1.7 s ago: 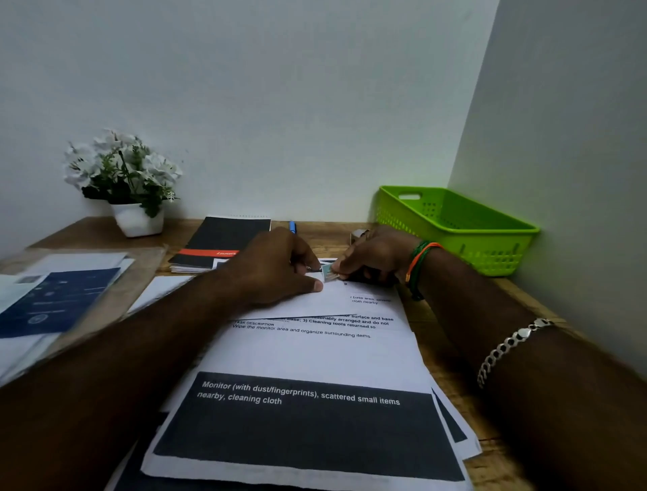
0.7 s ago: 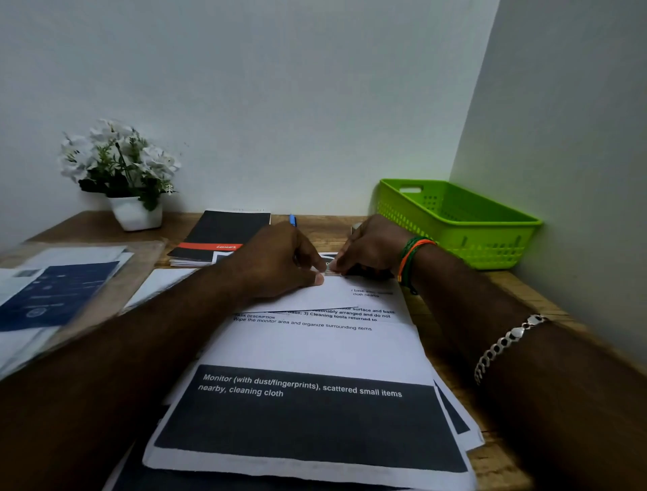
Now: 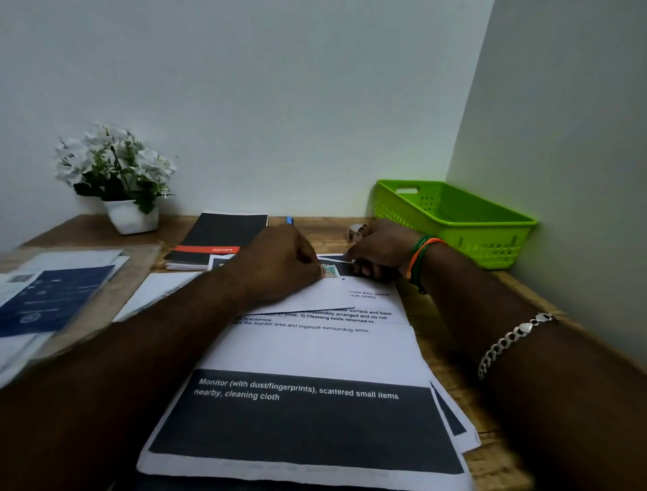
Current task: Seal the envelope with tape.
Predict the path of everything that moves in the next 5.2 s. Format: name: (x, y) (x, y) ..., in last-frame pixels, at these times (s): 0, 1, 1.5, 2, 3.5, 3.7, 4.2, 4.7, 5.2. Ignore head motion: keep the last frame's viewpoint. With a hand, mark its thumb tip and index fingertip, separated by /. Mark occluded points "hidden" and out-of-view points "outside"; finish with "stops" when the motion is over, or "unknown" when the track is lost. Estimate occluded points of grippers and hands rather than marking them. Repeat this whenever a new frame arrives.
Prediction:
white envelope with stamp: (263, 305) (263, 305) (263, 305) (263, 305) (256, 301) (252, 294) (276, 269) (318, 168) (468, 199)
left hand: (320, 268)/(318, 276) (307, 284)/(320, 276) (308, 285)/(319, 274) (311, 283)/(318, 272) (313, 289)/(314, 256) (315, 289)/(317, 248) (284, 236)/(287, 234) (222, 144)/(205, 112) (329, 308)/(324, 258)
right hand: (347, 258)/(358, 269) (328, 263)/(345, 270) (331, 278)/(340, 275) (338, 277)/(344, 275) (334, 258)/(343, 264) (331, 258)/(338, 263) (341, 239)/(344, 241) (397, 190)/(395, 191) (518, 225)/(527, 222)

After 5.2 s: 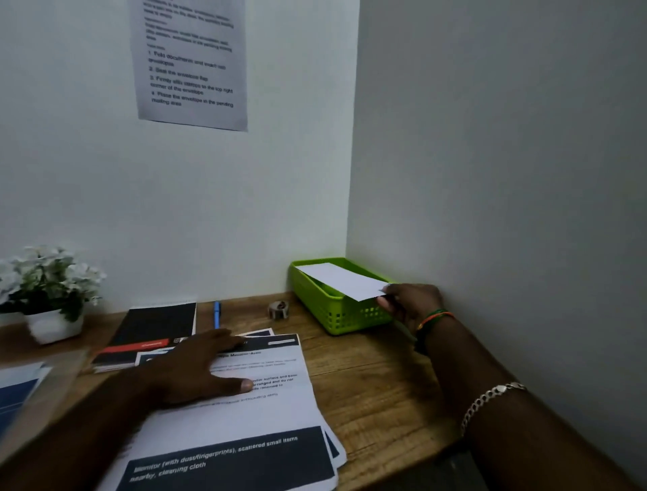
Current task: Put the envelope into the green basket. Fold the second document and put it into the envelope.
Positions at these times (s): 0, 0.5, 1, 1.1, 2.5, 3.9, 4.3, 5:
white envelope with stamp: (346, 280) (348, 293) (353, 294) stops
printed document numbered 2400: (238, 405) (238, 405) (238, 405) (238, 405) (229, 394) (215, 387) (175, 383) (190, 395)
left hand: (246, 383)/(245, 339) (248, 376)/(237, 338) (231, 366)/(221, 328) (222, 368)/(213, 327) (202, 369)/(205, 341) (209, 322)/(205, 324) (174, 320)/(169, 322) (190, 358)/(180, 363)
right hand: (381, 294)/(385, 292) (370, 288)/(380, 290) (294, 270)/(302, 272) (259, 309)/(261, 306) (238, 351)/(244, 342) (229, 320)/(234, 321) (265, 312)/(270, 315) (251, 364)/(249, 352)

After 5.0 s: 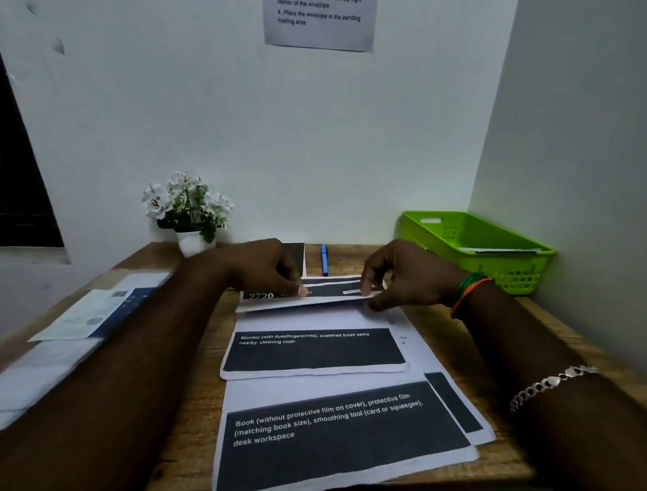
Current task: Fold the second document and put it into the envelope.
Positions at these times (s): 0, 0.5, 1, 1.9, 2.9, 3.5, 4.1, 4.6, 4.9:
printed document numbered 2400: (311, 324) (318, 329) (332, 308) (315, 288) (305, 315) (325, 291) (348, 282) (321, 275) (307, 277)
left hand: (307, 289)/(297, 293) (303, 311)/(306, 298) (335, 266)/(327, 271) (299, 254)/(295, 256) (298, 323)/(304, 299) (333, 263)/(325, 268) (282, 265)/(280, 267) (313, 248)/(308, 253) (297, 252)/(293, 257)
right hand: (367, 307)/(366, 294) (346, 290)/(353, 291) (340, 265)/(349, 272) (374, 259)/(382, 262) (363, 326)/(368, 317) (344, 264)/(351, 271) (365, 254)/(370, 260) (367, 250)/(374, 257) (387, 243)/(390, 255)

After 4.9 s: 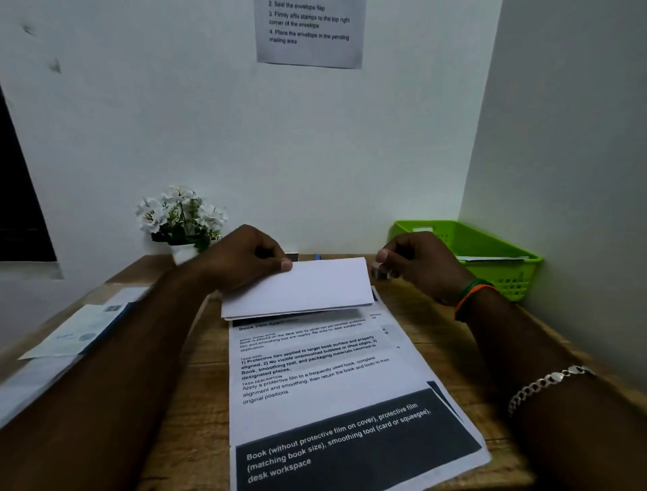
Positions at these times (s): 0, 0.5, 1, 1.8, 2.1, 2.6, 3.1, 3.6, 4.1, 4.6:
printed document numbered 2400: (300, 289) (316, 320) stops
white envelope with yellow flap strip: (25, 383) (25, 383) (25, 383) outside outside outside (202, 246) (264, 267) (271, 277) (222, 270)
left hand: (290, 263)/(286, 268) (300, 309)/(302, 307) (61, 358)/(64, 351) outside outside (87, 368)/outside (270, 297)/(285, 177) (299, 295)/(312, 214) (294, 298)/(320, 226) (271, 295)/(276, 231)
right hand: (378, 253)/(382, 265) (353, 312)/(355, 311) (196, 350)/(202, 347) (54, 406)/(57, 415) (19, 398)/(27, 406) (98, 254)/(89, 272) (311, 241)/(330, 219) (341, 255)/(339, 241) (340, 273)/(336, 263) (343, 281)/(348, 290)

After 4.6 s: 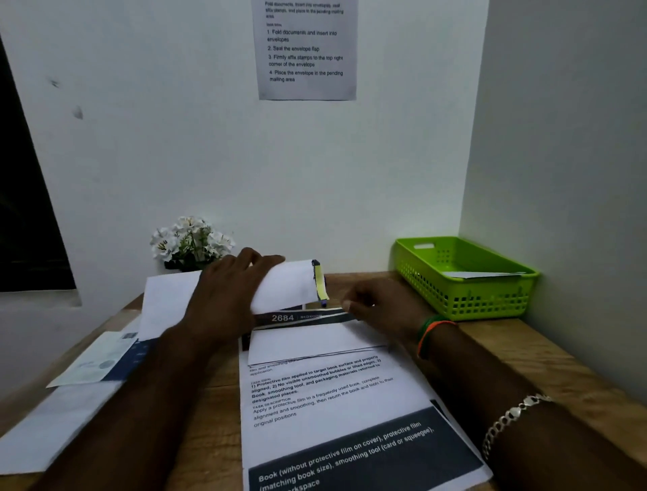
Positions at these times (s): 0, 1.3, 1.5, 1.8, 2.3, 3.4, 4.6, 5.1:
printed document numbered 2400: (315, 340) (362, 261) (360, 268) (368, 290) (358, 298) hidden hidden hidden
white envelope with yellow flap strip: (231, 297) (223, 296) (222, 295) (233, 293) (251, 300) (259, 301) (272, 298) (315, 244)
left hand: (277, 318)/(280, 257) (268, 311)/(261, 250) (269, 311)/(261, 250) (263, 318)/(277, 251) (268, 327)/(298, 259) (284, 327)/(299, 254) (319, 316)/(315, 245) (306, 250)/(323, 226)
right hand: (345, 303)/(351, 311) (392, 260)/(392, 257) (392, 266)/(392, 261) (388, 279)/(385, 275) (367, 262)/(367, 273) (353, 289)/(344, 285) (348, 279)/(351, 269) (351, 253)/(351, 247)

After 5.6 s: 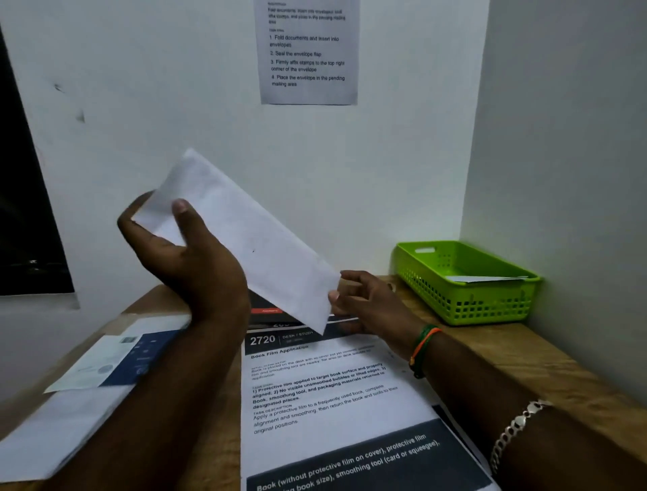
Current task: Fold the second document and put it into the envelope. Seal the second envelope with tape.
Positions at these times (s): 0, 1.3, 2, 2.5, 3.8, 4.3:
white envelope with yellow flap strip: (248, 241) (307, 345) stops
small roll of tape: hidden (381, 293) (319, 293) (327, 301) (369, 282) (371, 292)
left hand: (174, 209)/(156, 201) (345, 342)/(354, 322) (329, 302)/(324, 289) (335, 320)/(324, 267) (336, 332)/(330, 317) (339, 345)/(330, 326)
right hand: (331, 295)/(336, 279) (388, 296)/(386, 294) (338, 302)/(331, 298) (331, 290)/(332, 292) (375, 286)/(373, 289) (376, 285)/(374, 288)

